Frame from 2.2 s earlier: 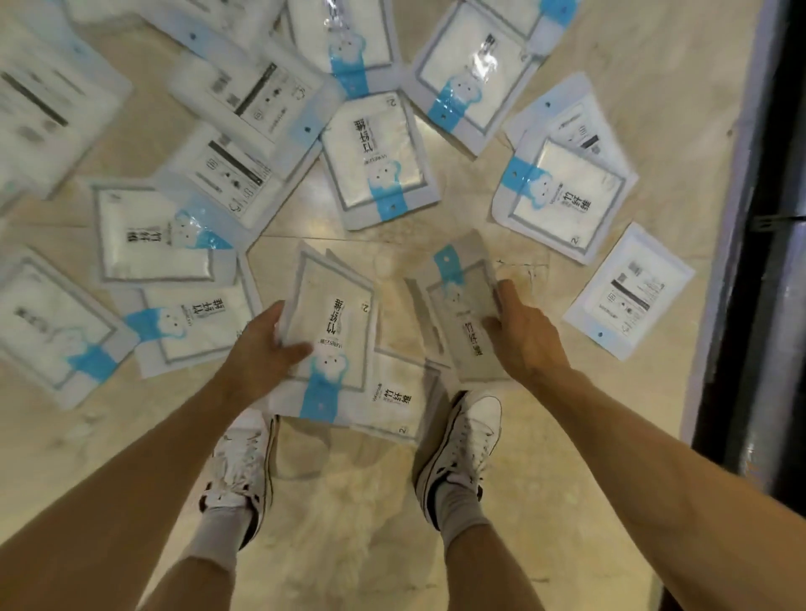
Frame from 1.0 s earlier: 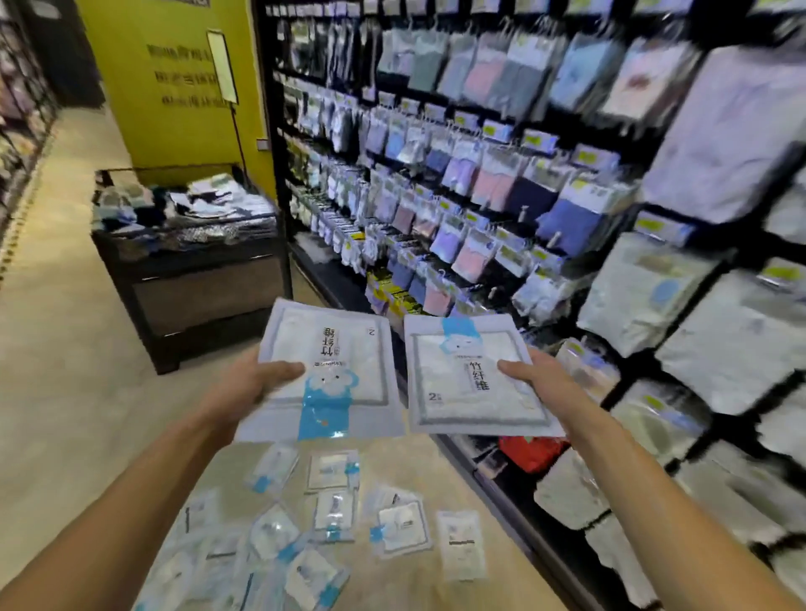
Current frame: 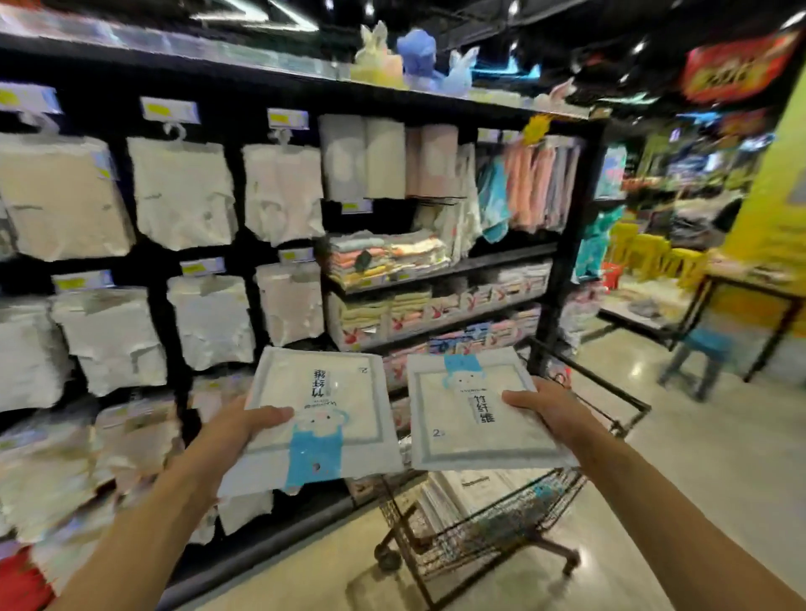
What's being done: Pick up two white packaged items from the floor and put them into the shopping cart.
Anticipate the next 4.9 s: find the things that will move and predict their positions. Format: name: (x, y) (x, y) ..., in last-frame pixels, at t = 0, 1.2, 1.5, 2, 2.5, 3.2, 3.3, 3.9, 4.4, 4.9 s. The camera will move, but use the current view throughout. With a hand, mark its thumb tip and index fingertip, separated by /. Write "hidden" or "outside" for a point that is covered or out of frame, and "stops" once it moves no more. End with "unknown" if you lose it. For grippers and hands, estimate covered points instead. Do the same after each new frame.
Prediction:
white packet with blue bear label: (317, 416) (489, 350) (476, 406) (474, 466) (479, 467) (511, 403) (511, 403) hidden hidden hidden
white packet with blue bear label: (479, 409) (540, 363) (526, 407) (517, 460) (520, 462) (538, 380) hidden hidden hidden hidden
left hand: (300, 412)/(294, 405) (462, 375)/(452, 366) (461, 423)/(448, 418) (470, 476)/(456, 472) (474, 483)/(456, 482) (436, 316)/(414, 312) (418, 322)/(391, 318) outside unknown
right hand: (505, 400)/(499, 397) (551, 365)/(544, 358) (536, 404)/(530, 400) (526, 451)/(524, 445) (534, 456)/(536, 450) (448, 312)/(437, 304) (429, 312)/(414, 304) (306, 602)/(241, 582) outside unknown

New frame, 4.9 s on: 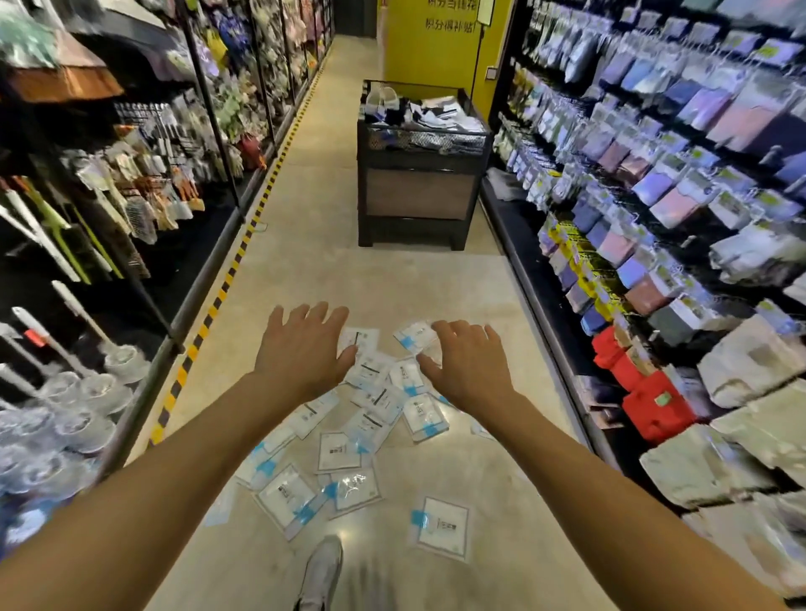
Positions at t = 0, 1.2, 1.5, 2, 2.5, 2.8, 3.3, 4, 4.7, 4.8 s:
white packet with blue bear label: (290, 500) (290, 500) (288, 493) (294, 493) (336, 453) (358, 379) (428, 264) (675, 406) hidden hidden
white packet with blue bear label: (443, 527) (443, 527) (439, 525) (418, 520) (414, 463) (441, 395) (550, 312) outside hidden hidden
left hand: (357, 342)/(345, 302) (314, 492)/(296, 487) (302, 501)/(278, 511) (304, 502)/(281, 506) (328, 446)/(324, 439) (347, 372)/(345, 359) (413, 251)/(418, 241) (649, 376)/(675, 366) unknown
right hand: (416, 352)/(432, 325) (434, 525)/(434, 500) (429, 533)/(437, 505) (409, 521)/(417, 502) (420, 458)/(432, 453) (452, 392)/(463, 380) (563, 308)/(575, 289) outside unknown

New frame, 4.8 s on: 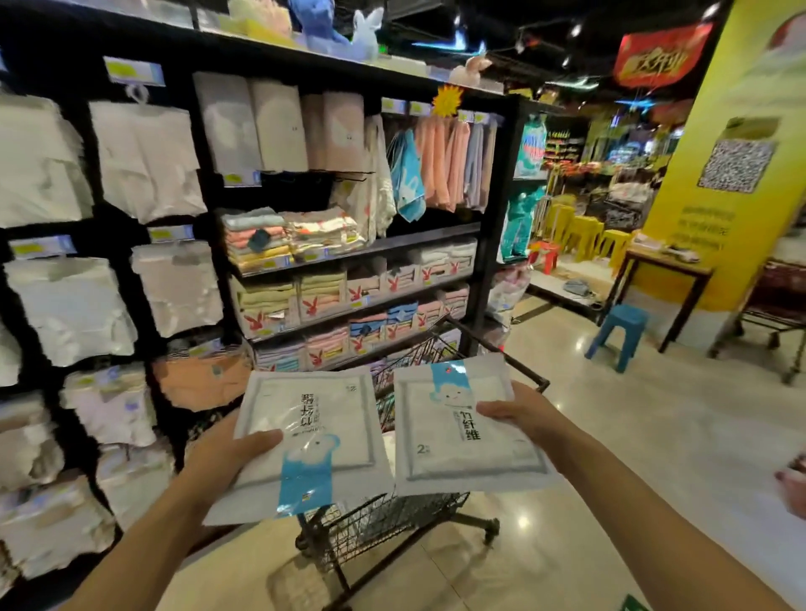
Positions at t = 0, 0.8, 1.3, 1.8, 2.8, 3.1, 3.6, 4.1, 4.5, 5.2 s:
white packet with blue bear label: (306, 441) (357, 351) (367, 411) (380, 454) (375, 461) stops
white packet with blue bear label: (463, 425) (437, 352) (426, 407) (435, 450) (426, 443) stops
left hand: (281, 429)/(275, 415) (345, 353)/(340, 342) (359, 416)/(345, 409) (374, 459)/(356, 456) (338, 354)/(313, 350) (235, 363)/(182, 363) outside outside unknown
right hand: (478, 412)/(472, 394) (440, 334)/(437, 327) (429, 386)/(427, 380) (438, 431)/(439, 422) (358, 342)/(352, 329) (247, 347)/(227, 329) outside outside outside outside

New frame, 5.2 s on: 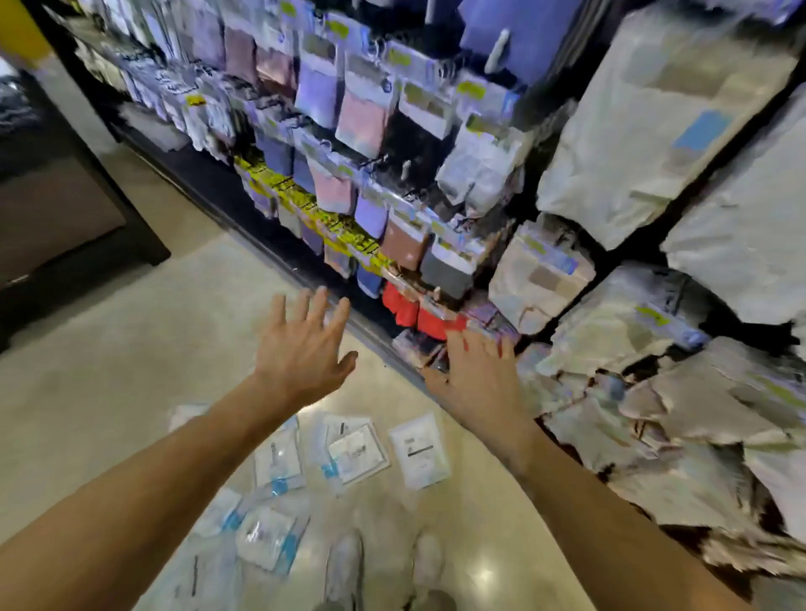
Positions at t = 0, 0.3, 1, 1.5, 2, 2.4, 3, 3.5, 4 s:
white packet with blue bear label: (355, 454) (355, 454) (355, 454) (349, 460) (326, 383) (377, 312) outside hidden hidden
white packet with barcode label: (419, 451) (419, 451) (419, 451) (419, 464) (423, 386) (585, 322) outside hidden hidden
left hand: (356, 354)/(339, 299) (355, 401)/(350, 365) (343, 452)/(341, 423) (343, 464)/(345, 447) (321, 386)/(316, 376) (353, 319)/(353, 302) outside unknown
right hand: (427, 367)/(449, 345) (414, 398)/(431, 385) (418, 449)/(436, 440) (424, 459)/(430, 450) (442, 377)/(444, 354) (616, 302)/(611, 261) outside unknown

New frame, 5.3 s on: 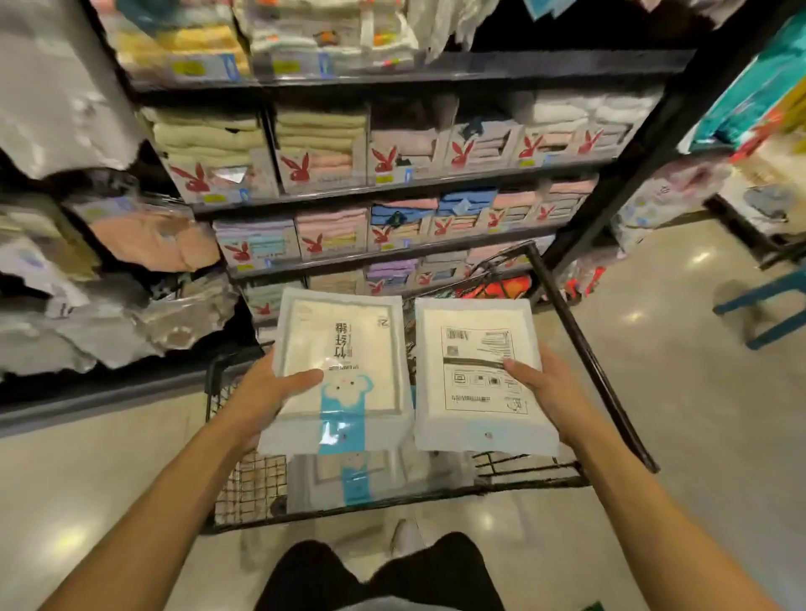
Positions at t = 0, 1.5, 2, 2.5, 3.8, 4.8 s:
white packet with blue bear label: (340, 372) (346, 447) (336, 449) stops
white packet with barcode label: (481, 375) (427, 430) (414, 426) stops
left hand: (323, 375)/(318, 348) (335, 457)/(316, 439) (350, 315)/(324, 285) outside unknown
right hand: (505, 366)/(501, 346) (442, 430)/(457, 413) (411, 296)/(415, 273) outside unknown

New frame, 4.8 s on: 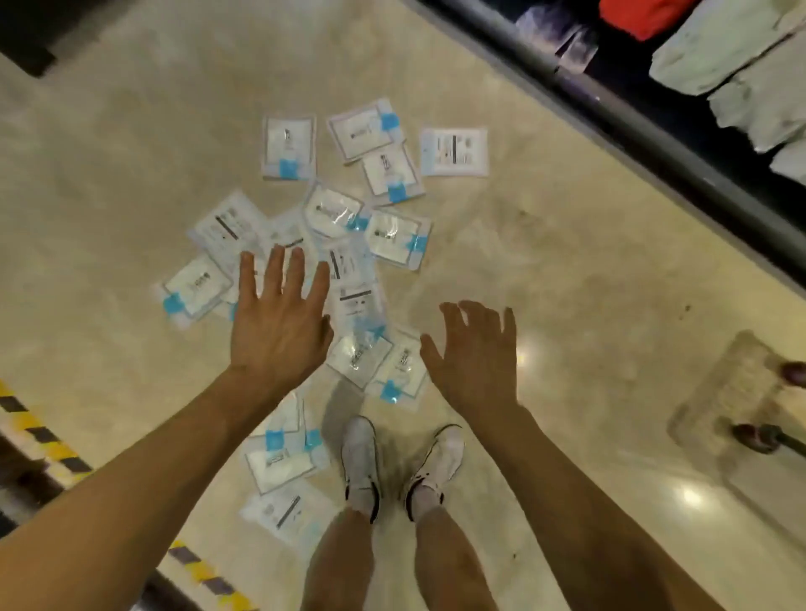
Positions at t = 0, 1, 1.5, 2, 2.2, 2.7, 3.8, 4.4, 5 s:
white packet with blue bear label: (361, 353) (359, 370) (353, 342) (736, 223) hidden hidden hidden outside outside
white packet with blue bear label: (403, 368) (414, 371) (497, 352) hidden hidden hidden hidden outside outside
left hand: (322, 319)/(312, 263) (349, 364)/(336, 356) (331, 346)/(331, 309) unknown
right hand: (427, 336)/(447, 315) (421, 378)/(432, 372) (528, 362)/(533, 340) unknown

